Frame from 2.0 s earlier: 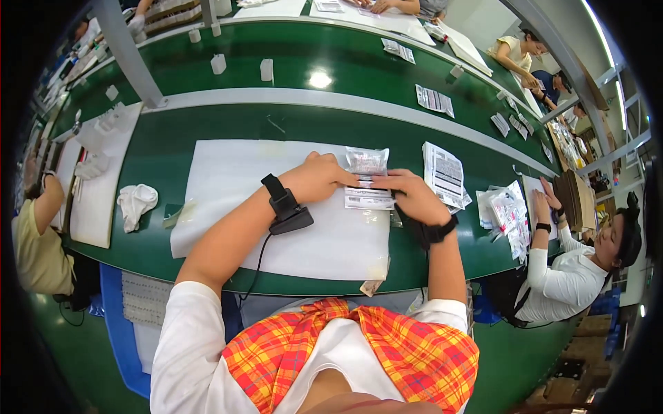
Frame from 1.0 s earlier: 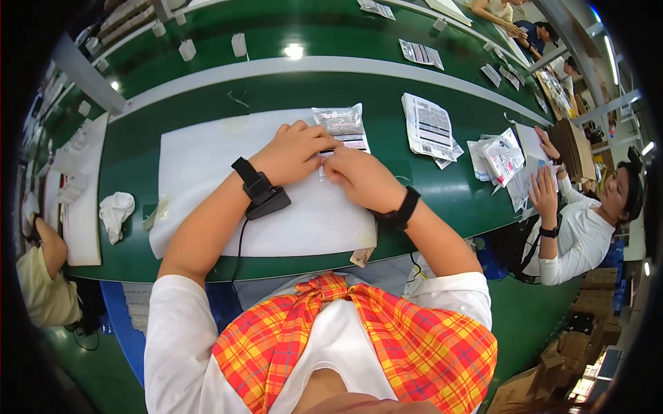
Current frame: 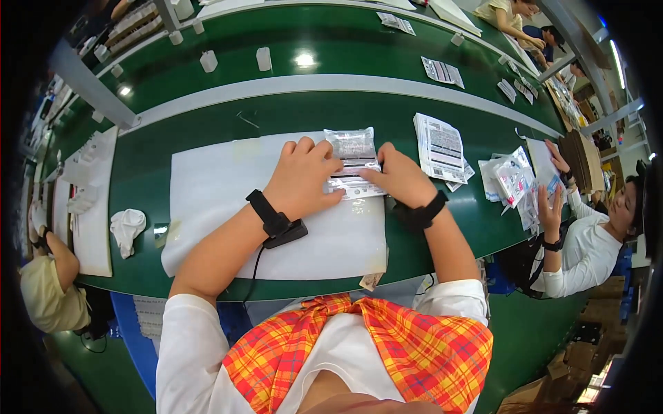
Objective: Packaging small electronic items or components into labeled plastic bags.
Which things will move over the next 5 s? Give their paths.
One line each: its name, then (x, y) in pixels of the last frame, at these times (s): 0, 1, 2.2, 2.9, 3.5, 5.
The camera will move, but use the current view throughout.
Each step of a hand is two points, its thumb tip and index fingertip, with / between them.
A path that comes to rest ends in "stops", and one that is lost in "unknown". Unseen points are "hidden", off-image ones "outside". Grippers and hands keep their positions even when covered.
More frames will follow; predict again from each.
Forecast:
printed plastic bag: (353, 162) (443, 64) stops
printed plastic bag: (440, 148) (436, 147) (318, 163) (322, 165) (324, 165) (342, 167)
white USB charger: (264, 59) (264, 59) (264, 59) (330, 106) hidden hidden
left hand: (336, 188)/(333, 169) (329, 167)/(320, 160) (325, 180)/(333, 161) (334, 175)/(345, 153) (336, 169)/(337, 141) (331, 182)/(343, 170)
right hand: (375, 170)/(385, 161) (439, 161)/(443, 153) (355, 141)/(341, 124) (350, 121)/(354, 95) (347, 172)/(353, 155) (347, 193)/(343, 193)

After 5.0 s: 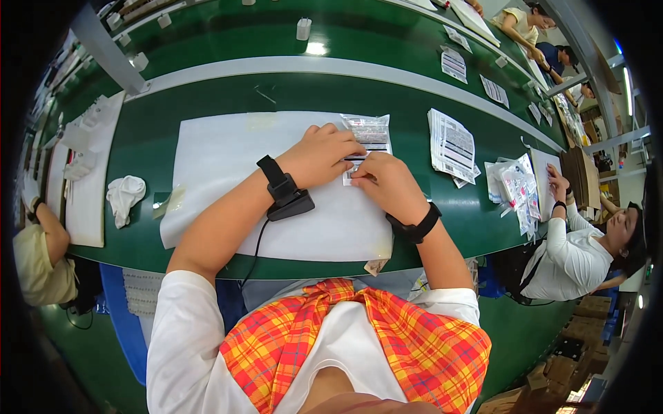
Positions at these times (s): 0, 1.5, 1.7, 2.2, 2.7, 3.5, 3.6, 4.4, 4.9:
printed plastic bag: (367, 148) (361, 130) (378, 116) (464, 45) stops
printed plastic bag: (452, 145) (452, 145) (451, 145) (451, 146) (353, 161) (353, 154) (361, 155) (350, 152) (353, 148)
white USB charger: (304, 29) (304, 29) (304, 29) (304, 29) (304, 29) (304, 29) (354, 11) (360, 180) hidden
left hand: (345, 165)/(359, 155) (354, 172)/(350, 151) (358, 161)/(351, 143) (349, 153)/(349, 141) (346, 148)/(354, 135) (350, 172)/(366, 152) (355, 174)/(375, 152) (354, 166)/(367, 143) (347, 160)/(362, 124)
right hand: (361, 177)/(358, 176) (385, 146)/(393, 135) (392, 113)/(396, 104) (457, 164)/(458, 153) (345, 173)/(335, 165) (362, 43)/(371, 26) (365, 41)/(377, 26) (366, 198)/(376, 163) (368, 159)/(377, 149)

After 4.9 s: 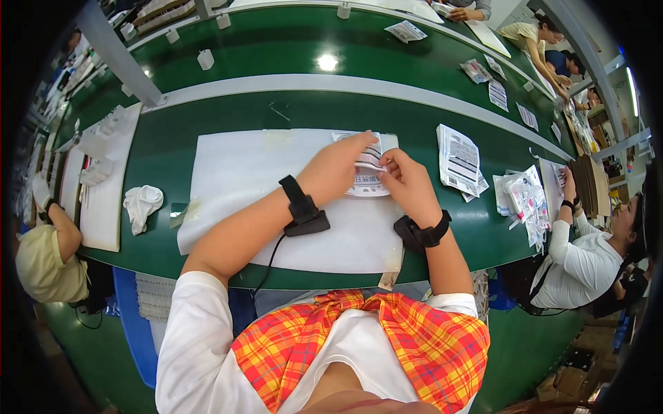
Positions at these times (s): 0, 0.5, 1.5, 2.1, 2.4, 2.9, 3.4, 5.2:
printed plastic bag: (364, 166) (376, 146) (387, 155) (392, 128) (377, 164) (377, 163) (380, 161) (427, 75)
left hand: (358, 177)/(372, 142) (362, 151)/(364, 139) (365, 150)/(361, 143) (360, 139)/(364, 137) (357, 175)/(367, 172) (358, 182)/(373, 172) (361, 184)/(367, 175) (350, 167)/(347, 165)
right hand: (378, 176)/(387, 166) (405, 154)/(396, 149) (383, 156)/(380, 154) (406, 148)/(397, 146) (392, 189)/(385, 180) (372, 194)/(373, 192) (511, 265)/(510, 266) (432, 83)/(431, 77)

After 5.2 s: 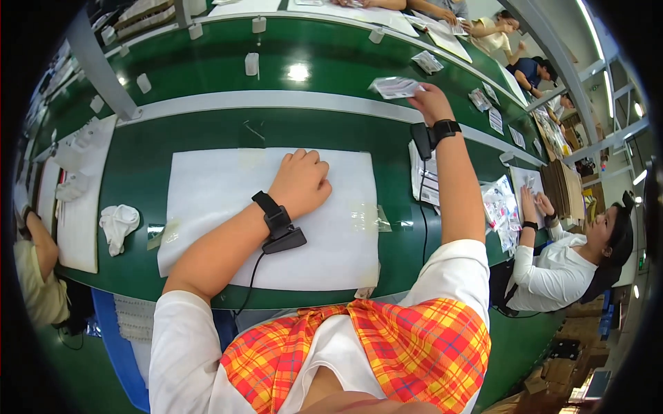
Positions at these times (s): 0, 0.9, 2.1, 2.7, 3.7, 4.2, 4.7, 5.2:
printed plastic bag: (396, 88) (454, 81) stops
printed plastic bag: (424, 174) (325, 190) (322, 194) (324, 184) (336, 184) (353, 183) (357, 168) (354, 149)
white USB charger: (252, 64) (252, 64) (276, 58) (357, 145) hidden hidden hidden hidden
left hand: (321, 183)/(317, 182) (327, 169)/(331, 164) (332, 204)/(343, 180) (325, 194)/(340, 177) (322, 181)/(333, 165) (336, 175)/(343, 151) (337, 166)/(337, 160) (325, 140)/(331, 141)
right hand: (401, 96)/(400, 90) (323, 199)/(312, 192) (266, 62)/(281, 39) (367, 160)/(375, 129) (342, 182)/(345, 169) (361, 174)/(361, 167) (360, 169)/(353, 168) (367, 154)/(357, 161)

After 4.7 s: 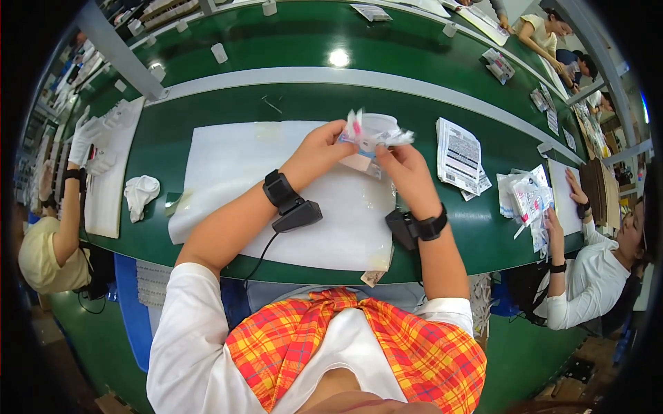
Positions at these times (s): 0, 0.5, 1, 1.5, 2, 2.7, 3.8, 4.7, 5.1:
printed plastic bag: (371, 140) (376, 120) (371, 155) (375, 154) (373, 161) (369, 163) (446, 51) stops
printed plastic bag: (459, 154) (459, 154) (459, 154) (459, 154) (459, 154) (459, 154) (378, 149) (349, 162) (342, 156)
left hand: (356, 140)/(359, 135) (344, 113)/(353, 115) (350, 176)/(360, 170) (348, 177)/(363, 171) (354, 183)/(360, 170) (343, 169)/(343, 161) (341, 131)/(351, 127) (350, 178)/(363, 153) (360, 180)/(373, 162)
right hand: (382, 144)/(376, 144) (391, 130)/(381, 138) (367, 195)/(358, 188) (364, 193)/(363, 191) (507, 294)/(510, 290) (390, 161)/(400, 159) (377, 162)/(378, 156) (382, 215)/(360, 192) (294, 53)/(311, 37)

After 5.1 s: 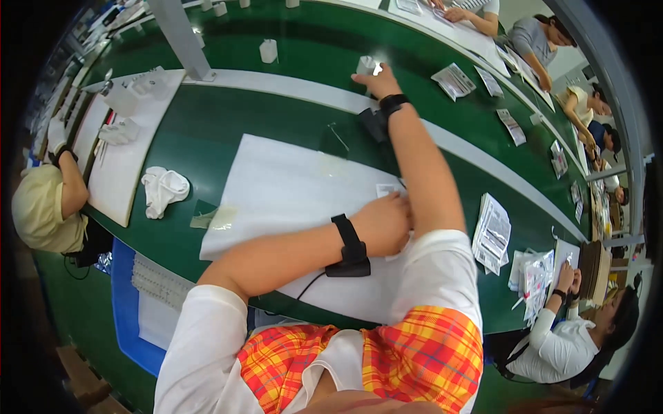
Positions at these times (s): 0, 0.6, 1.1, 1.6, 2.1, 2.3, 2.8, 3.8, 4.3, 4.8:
printed plastic bag: (392, 207) (401, 215) (394, 212) (426, 223) (416, 194) (440, 182) (420, 210) (420, 214) (418, 213) (424, 211)
white USB charger: (366, 67) (443, 196) (415, 244) (412, 235) (409, 226) hidden hidden hidden hidden hidden
left hand: (403, 234)/(418, 219) (399, 229)/(418, 211) (400, 221)/(411, 198) (413, 231)/(431, 206) (410, 189)/(409, 188) (412, 190)/(415, 189) (397, 226)/(412, 220) (397, 233)/(409, 219) (395, 231)/(403, 217) (407, 235)/(411, 210)
right hand: (361, 75)/(380, 63) (432, 198)/(447, 164) (402, 255)/(420, 227) (438, 224)/(440, 214) (425, 215)/(418, 217) (444, 204)/(435, 204) (407, 247)/(407, 237) (490, 351)/(493, 348) (443, 238)/(452, 224) (435, 199)/(444, 189)

